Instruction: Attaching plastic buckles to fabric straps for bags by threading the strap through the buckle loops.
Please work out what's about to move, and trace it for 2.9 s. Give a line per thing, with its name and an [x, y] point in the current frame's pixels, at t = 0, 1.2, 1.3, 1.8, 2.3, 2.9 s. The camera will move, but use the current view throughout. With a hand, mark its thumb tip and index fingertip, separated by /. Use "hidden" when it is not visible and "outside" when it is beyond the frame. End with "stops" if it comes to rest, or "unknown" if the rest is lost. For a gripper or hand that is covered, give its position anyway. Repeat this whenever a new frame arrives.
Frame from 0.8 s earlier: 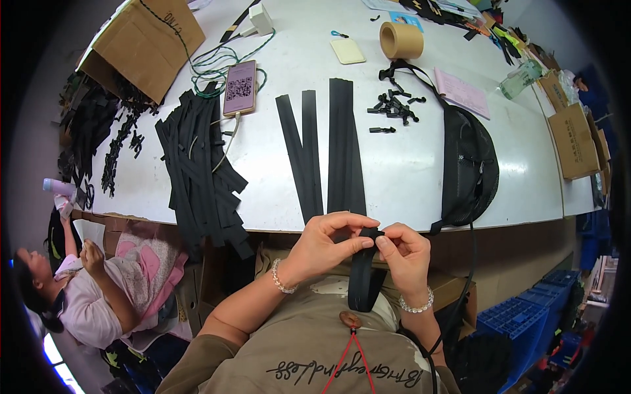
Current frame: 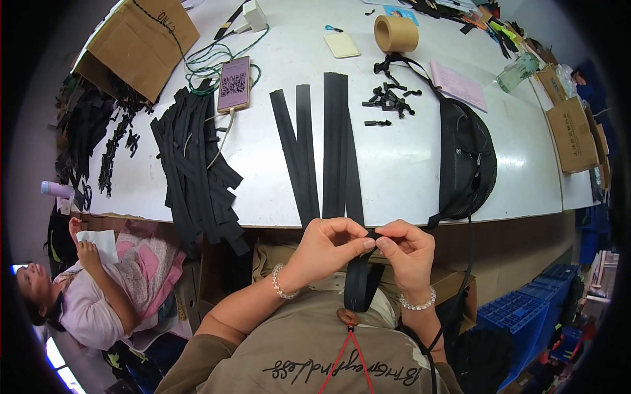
black fabric zipper strap: [358, 278] [370, 276] [371, 274] [369, 271] [370, 270] [377, 283]
small black plastic buckle: [374, 235] [382, 239] [380, 237] [379, 232] [380, 233] [391, 247]
left hand: [370, 243]/[368, 244] [379, 245]/[378, 247] [379, 241]/[379, 244] [374, 236]/[377, 238] [376, 234]/[377, 236] [384, 251]/[385, 244]
right hand: [380, 242]/[380, 232] [389, 245]/[387, 245] [388, 241]/[386, 241] [386, 234]/[384, 236] [387, 231]/[385, 234] [398, 249]/[399, 247]

